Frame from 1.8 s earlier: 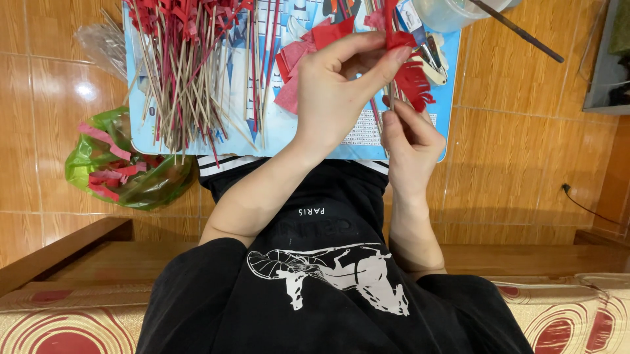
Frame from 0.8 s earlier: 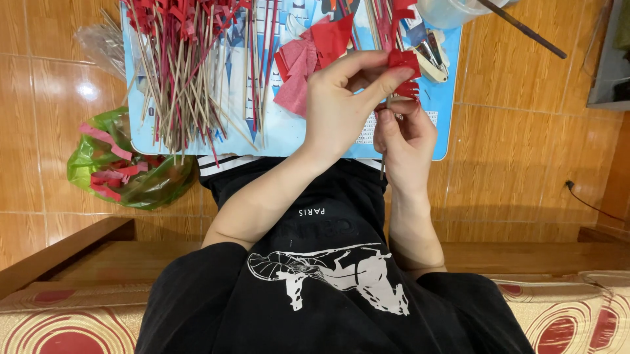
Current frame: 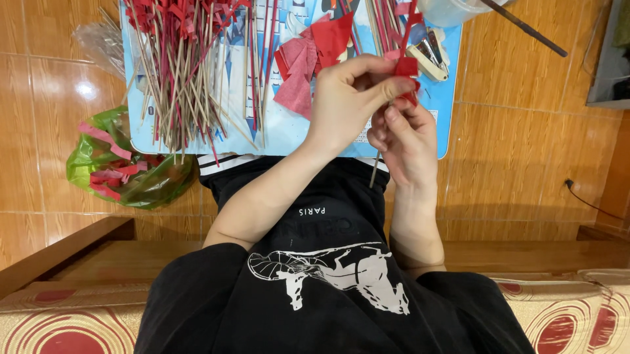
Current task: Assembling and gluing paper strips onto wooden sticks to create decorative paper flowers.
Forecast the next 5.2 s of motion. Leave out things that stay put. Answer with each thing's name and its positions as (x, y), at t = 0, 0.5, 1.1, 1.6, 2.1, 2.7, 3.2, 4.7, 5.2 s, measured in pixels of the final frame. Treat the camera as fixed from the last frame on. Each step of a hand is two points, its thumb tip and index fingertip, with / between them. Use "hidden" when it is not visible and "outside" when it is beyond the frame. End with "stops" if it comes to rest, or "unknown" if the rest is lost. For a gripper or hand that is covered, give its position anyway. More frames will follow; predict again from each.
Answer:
stick wrapped in red paper fringe: (402, 71) (401, 68) (392, 61) (382, 44) (353, 47) (331, 39) (337, 37) (329, 48) (335, 42)
long dark glue brush: (515, 22) (515, 22) (515, 22) (515, 22) (512, 18) (567, 75) (516, 110) (495, 18) (495, 18)
left hand: (405, 83)/(399, 71) (407, 85)/(400, 69) (394, 79)/(394, 63) (383, 62)/(385, 53) (358, 59)/(360, 54) (348, 40)/(348, 27) (366, 36)/(372, 30) (356, 76)/(359, 57) (359, 65)/(357, 27)
right hand: (394, 111)/(391, 109) (394, 101)/(392, 96) (392, 109)/(383, 103) (399, 92)/(402, 82) (529, 7)/(523, 3) (588, 63)/(557, 70) (555, 105)/(520, 112) (399, 98)/(397, 85) (388, 83)/(390, 72)

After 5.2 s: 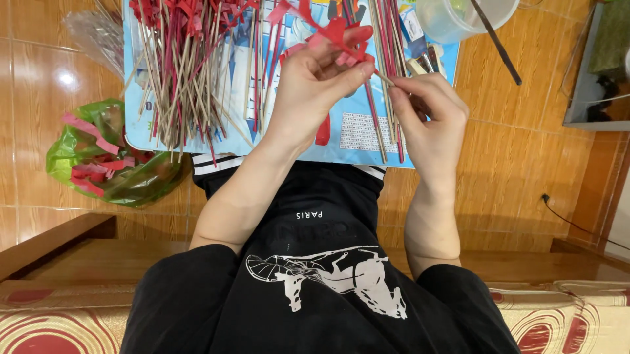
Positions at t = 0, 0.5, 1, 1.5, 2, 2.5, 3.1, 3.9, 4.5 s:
stick wrapped in red paper fringe: (345, 47) (360, 44) (361, 51) (385, 63) (429, 69) (429, 66) hidden hidden hidden
pink folded paper pieces: (310, 76) (310, 76) (310, 76) (310, 76) (310, 76) (310, 76) (310, 76) (320, 75) (340, 90)
red folded paper strip: (338, 41) (338, 41) (338, 41) (338, 41) (338, 41) (338, 41) (338, 41) (338, 41) (369, 52)
left hand: (368, 71)/(367, 35) (366, 59)/(338, 16) (363, 70)/(360, 60) (378, 84)/(381, 70) (385, 107)/(388, 92) (381, 109)/(383, 99) (263, 58)/(261, 38) (294, 53)/(292, 31) (314, 63)/(314, 38)
right hand: (393, 90)/(396, 80) (382, 93)/(383, 79) (373, 109)/(370, 97) (358, 117)/(358, 106) (355, 125)/(360, 112) (351, 126)/(359, 125) (328, 119)/(333, 92) (378, 73)/(382, 68) (364, 75)/(374, 74)

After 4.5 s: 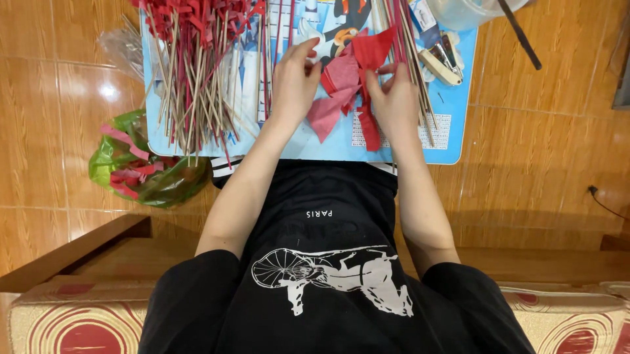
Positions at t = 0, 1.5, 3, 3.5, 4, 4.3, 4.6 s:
red and pink fringed paper strip: (368, 123) (370, 94) (339, 98) (354, 124) (346, 125) (372, 38) (386, 18)
thin wooden stick: hidden hidden hidden outside (544, 36) (445, 80) (415, 75)
pink folded paper pieces: (336, 93) (282, 106) stops
red folded paper strip: (372, 49) (277, 52) stops
left hand: (319, 63)/(318, 38) (372, 97)/(365, 73) (334, 99)/(340, 85) (355, 109)/(364, 103) (358, 92)/(362, 87) (365, 18)/(370, 6) (372, 16)/(381, 0)
right hand: (372, 72)/(383, 70) (368, 88)/(371, 78) unknown

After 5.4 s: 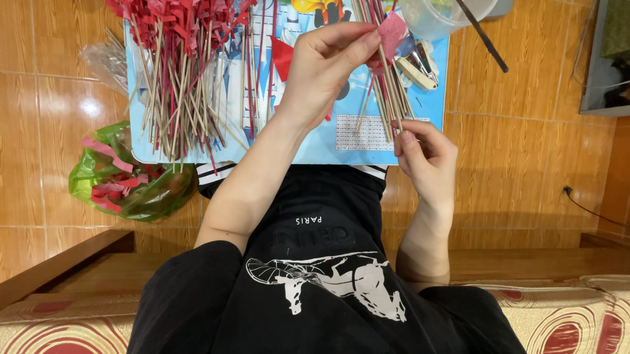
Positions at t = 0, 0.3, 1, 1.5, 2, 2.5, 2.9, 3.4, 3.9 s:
red and pink fringed paper strip: (390, 39) (392, 37) (404, 63) (394, 67) (396, 73) (400, 71) (400, 60) (402, 69) (397, 61)
thin wooden stick: (392, 96) (391, 90) (390, 90) (382, 91) (382, 92) (384, 93) (389, 93) (388, 90) (384, 85)
left hand: (368, 43)/(380, 31) (366, 34)/(374, 24) (374, 40)/(382, 21) (372, 39)/(380, 23) (370, 41)/(379, 30) (377, 42)/(388, 34) (380, 48)/(391, 30) (385, 49)/(396, 39) (376, 42)/(386, 31)
right hand: (405, 134)/(400, 125) (400, 129)/(407, 119) (395, 124)/(394, 124) (392, 123)/(392, 121) (390, 125)/(384, 122) (387, 126)/(385, 125) (391, 122)/(379, 124) (389, 119)/(374, 120) (384, 115)/(380, 115)

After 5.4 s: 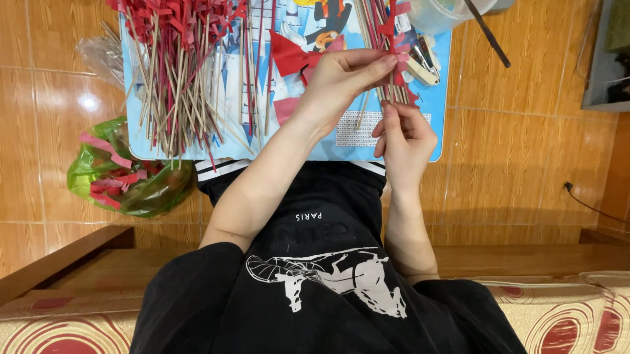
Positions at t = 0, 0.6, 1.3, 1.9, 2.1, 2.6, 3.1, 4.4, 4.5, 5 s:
long dark glue brush: (481, 24) (481, 24) (481, 24) (492, 26) (528, 64) (536, 94) (507, 104) (510, 8) stops
red and pink fringed paper strip: (397, 54) (388, 63) (397, 72) (379, 55) (368, 41) (381, 26) (400, 9) outside outside (411, 1)
thin wooden stick: (391, 84) (387, 78) (388, 85) (373, 72) (364, 62) (378, 45) (400, 29) (397, 22) (402, 25) (408, 30)
left hand: (386, 62)/(398, 56) (374, 47)/(383, 41) (384, 76)/(392, 69) (368, 58)/(371, 55) (356, 45)/(359, 43) (373, 26)/(374, 25) (399, 13)/(400, 15) (384, 11)/(395, 2) (389, 15)/(398, 6) (402, 24)/(409, 16)
right hand: (389, 108)/(382, 106) (389, 113)/(381, 107) (400, 110)/(377, 117) (498, 27)/(498, 16) (539, 66)/(532, 55) (547, 96)/(538, 86) (522, 109)/(510, 103) (419, 74)/(418, 75) (421, 75)/(418, 76) (410, 86)/(414, 80)

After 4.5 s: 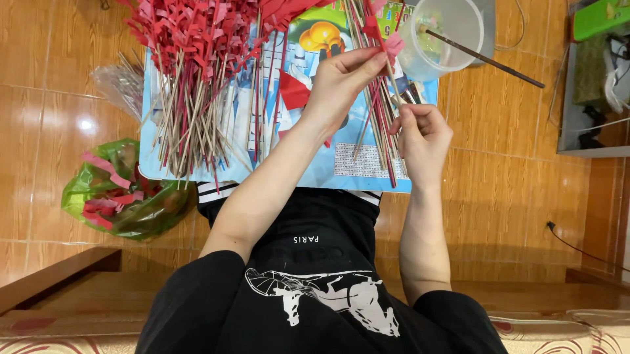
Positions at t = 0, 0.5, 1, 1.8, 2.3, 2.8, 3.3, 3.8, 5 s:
thin wooden stick: (389, 67) (393, 71) (394, 73) (380, 82) hidden hidden hidden hidden hidden
pink folded paper pieces: (288, 135) (288, 135) (288, 135) (288, 135) (288, 135) (288, 135) (315, 130) (336, 125) (336, 125)
red folded paper strip: (293, 90) (293, 90) (293, 90) (293, 90) (293, 90) (293, 90) (317, 93) (295, 95) (306, 105)
left hand: (378, 58)/(385, 51) (389, 66)/(395, 60) (395, 76)/(402, 73) (367, 92)/(375, 83) (211, 69)/(200, 50) (238, 92)/(228, 77) (312, 116)/(318, 92) (299, 109)/(292, 92) (297, 106)/(293, 90)
right hand: (405, 109)/(402, 111) (396, 119)/(399, 114) (397, 123)/(393, 116) (381, 135)/(364, 141) (356, 127)/(339, 118) (360, 119)/(360, 111) (326, 144)/(326, 133) (355, 123)/(354, 115) (377, 99)/(382, 99)

